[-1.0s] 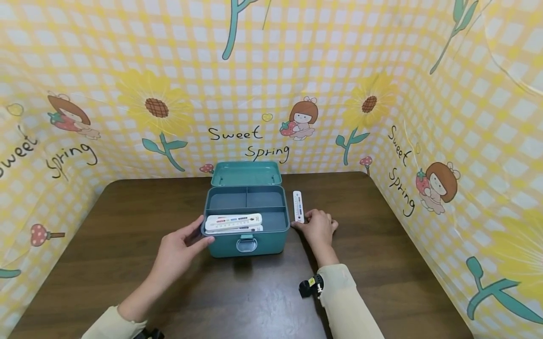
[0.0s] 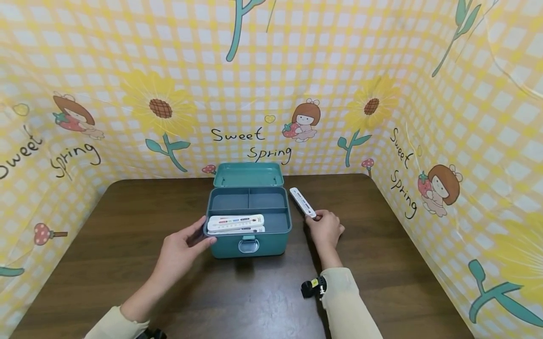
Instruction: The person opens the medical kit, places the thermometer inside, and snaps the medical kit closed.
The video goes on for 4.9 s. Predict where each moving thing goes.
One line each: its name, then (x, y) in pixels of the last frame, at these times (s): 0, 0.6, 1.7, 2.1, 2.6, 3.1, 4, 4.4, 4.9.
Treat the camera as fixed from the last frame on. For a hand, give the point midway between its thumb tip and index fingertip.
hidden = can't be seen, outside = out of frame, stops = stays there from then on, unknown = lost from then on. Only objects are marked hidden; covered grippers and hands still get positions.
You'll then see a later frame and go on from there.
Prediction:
thermometer in white case: (302, 202) (308, 195) (316, 191) (312, 200) (303, 207) (285, 220) (284, 221) (287, 220) (282, 222)
right hand: (301, 214) (309, 208) (322, 203) (322, 207) (314, 210) (298, 217) (296, 216) (299, 215) (294, 217)

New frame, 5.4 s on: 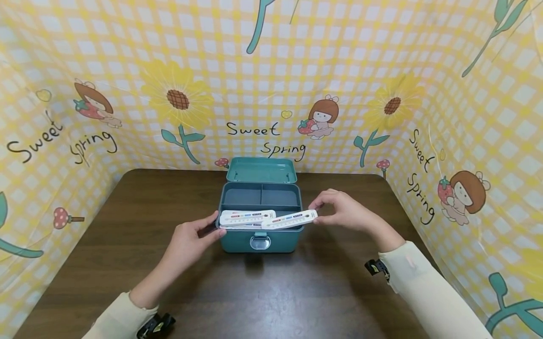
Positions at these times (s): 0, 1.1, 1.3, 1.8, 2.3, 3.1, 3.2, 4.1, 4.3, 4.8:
thermometer in white case: (289, 220) (274, 221) (269, 221) (263, 222) (260, 223) (254, 224) (254, 224) (249, 225) stops
right hand: (302, 216) (287, 218) (284, 219) (278, 222) (276, 223) (271, 224) stops

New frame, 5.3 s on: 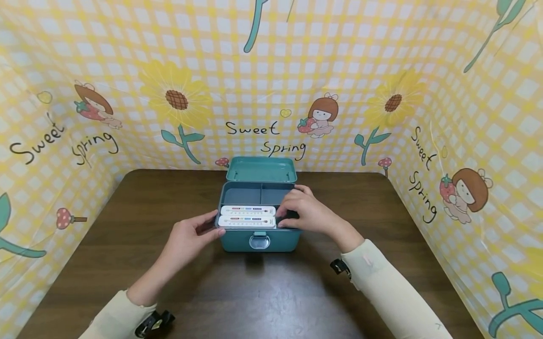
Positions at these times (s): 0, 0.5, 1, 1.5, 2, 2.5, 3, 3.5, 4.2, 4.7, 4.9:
left hand: (216, 220) (216, 220) (215, 217) (212, 204) (214, 191) (216, 183) (218, 181) stops
right hand: (269, 221) (275, 217) (284, 211) (293, 200) (295, 190) (291, 183) (287, 183) stops

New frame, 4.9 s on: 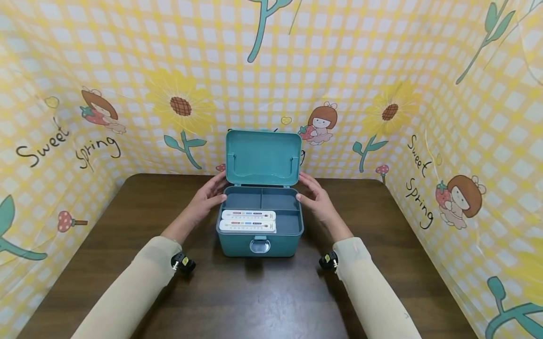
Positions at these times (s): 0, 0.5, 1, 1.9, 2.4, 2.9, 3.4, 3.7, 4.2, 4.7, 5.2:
teal medical kit box: (260, 211) (261, 210) (261, 213) (261, 216) (261, 216) (261, 215) (263, 211) (265, 208) (268, 205) stops
left hand: (219, 182) (219, 183) (218, 184) (213, 191) (215, 193) (215, 199) (217, 202) (220, 202) (223, 201) stops
right hand: (288, 185) (288, 186) (290, 186) (291, 194) (290, 196) (291, 200) (293, 205) stops

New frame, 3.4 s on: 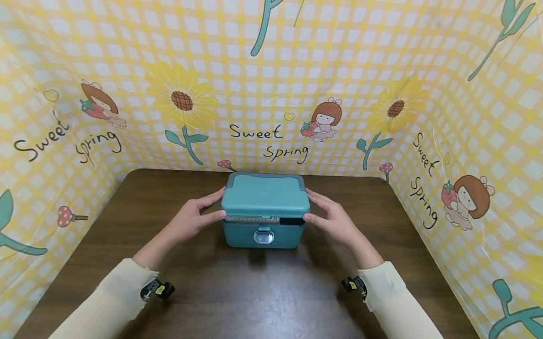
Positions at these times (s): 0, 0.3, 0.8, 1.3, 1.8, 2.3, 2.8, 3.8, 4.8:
teal medical kit box: (265, 209) (267, 206) (270, 203) stops
left hand: (219, 200) (221, 199) (225, 198) (226, 200) (226, 199) (229, 197) (232, 201) stops
right hand: (295, 203) (296, 202) (297, 201) (298, 203) (297, 203) (298, 204) (298, 205) (293, 209) (261, 222)

